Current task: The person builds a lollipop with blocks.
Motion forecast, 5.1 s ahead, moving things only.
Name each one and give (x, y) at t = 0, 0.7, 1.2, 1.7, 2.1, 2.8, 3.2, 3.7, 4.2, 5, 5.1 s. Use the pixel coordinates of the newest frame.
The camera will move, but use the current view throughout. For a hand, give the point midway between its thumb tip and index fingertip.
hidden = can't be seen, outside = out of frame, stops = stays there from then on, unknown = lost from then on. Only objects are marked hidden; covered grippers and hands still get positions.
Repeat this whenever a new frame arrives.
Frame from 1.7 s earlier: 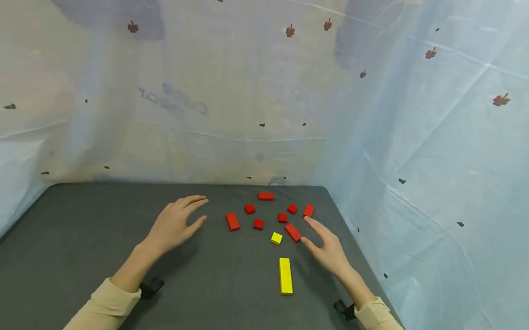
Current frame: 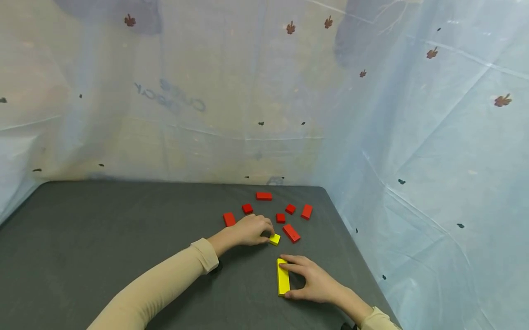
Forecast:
long yellow block: (283, 277) (282, 277) (263, 264) (226, 261) (203, 264) (194, 270) stops
small yellow square block: (274, 238) (275, 239) (267, 231) (236, 217) (209, 221) (197, 234) (198, 240) (198, 243) stops
left hand: (268, 240) (268, 241) (260, 234) (227, 221) (201, 225) (189, 239) (189, 245) (191, 246) (191, 250) (191, 252) (192, 256)
right hand: (278, 280) (276, 280) (258, 269) (220, 266) (197, 270) (187, 277) (192, 280) (192, 279) unknown

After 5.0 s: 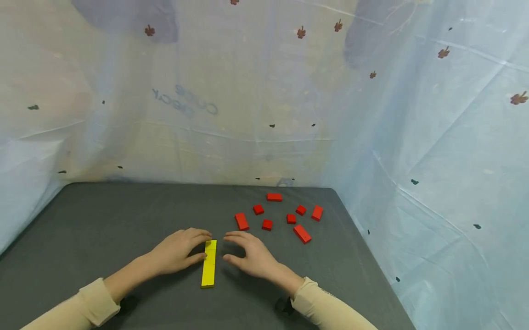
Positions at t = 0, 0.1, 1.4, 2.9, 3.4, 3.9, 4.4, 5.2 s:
red rectangular block: (241, 222) (241, 222) (242, 222) (212, 234) stops
left hand: (205, 250) (206, 254) (211, 273) unknown
right hand: (219, 249) (228, 238) (237, 224) (213, 234) (212, 238) (212, 238) (217, 237) (265, 222)

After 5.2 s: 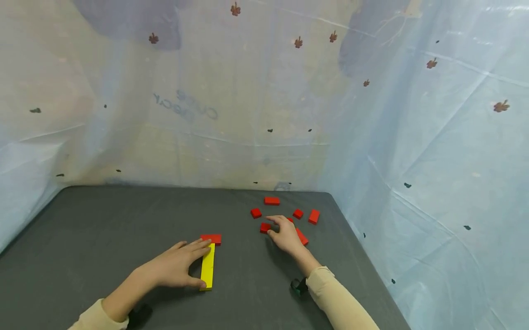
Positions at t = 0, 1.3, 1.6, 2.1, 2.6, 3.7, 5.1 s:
small red square block: (265, 228) (251, 225) (238, 222) (218, 223) (208, 228) stops
right hand: (263, 225) (248, 225) (234, 222) (213, 223) (203, 228) (203, 230) (253, 212)

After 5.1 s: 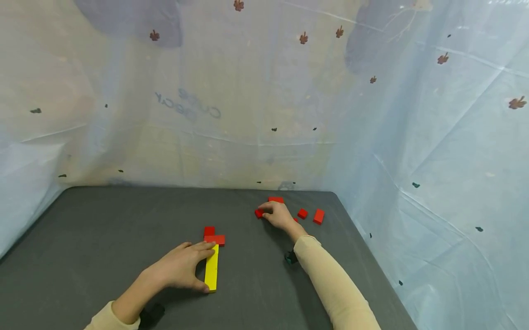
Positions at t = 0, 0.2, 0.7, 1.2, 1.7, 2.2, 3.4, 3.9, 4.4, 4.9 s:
small red square block: (260, 214) (260, 214) (259, 214) (249, 212) (228, 218) (219, 227) stops
right hand: (257, 212) (258, 213) (257, 213) (246, 212) (226, 219) (217, 227) (214, 228) (207, 228) stops

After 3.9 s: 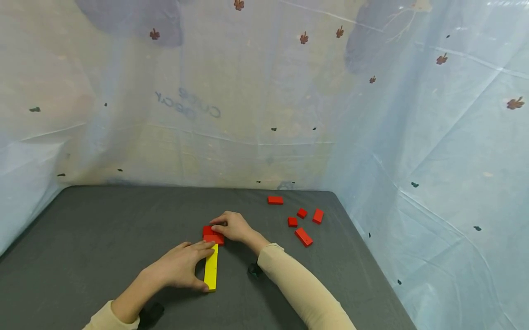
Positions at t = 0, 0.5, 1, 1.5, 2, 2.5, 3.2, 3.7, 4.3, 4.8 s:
right hand: (207, 227) (207, 229) (208, 229) (206, 229) (206, 228) (224, 221) (290, 224) (301, 237) (301, 239) (296, 239)

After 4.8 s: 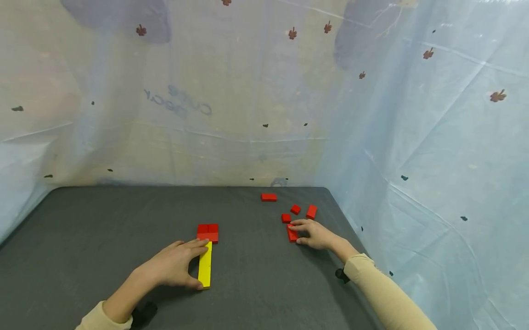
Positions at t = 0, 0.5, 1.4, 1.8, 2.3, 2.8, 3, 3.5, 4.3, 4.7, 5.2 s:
red rectangular block: (293, 233) (276, 226) (224, 215) (208, 216) (194, 221) stops
right hand: (290, 235) (273, 228) (219, 218) (204, 217) (190, 222) (188, 227) (189, 222) (190, 221) (212, 208) (251, 199) (295, 201)

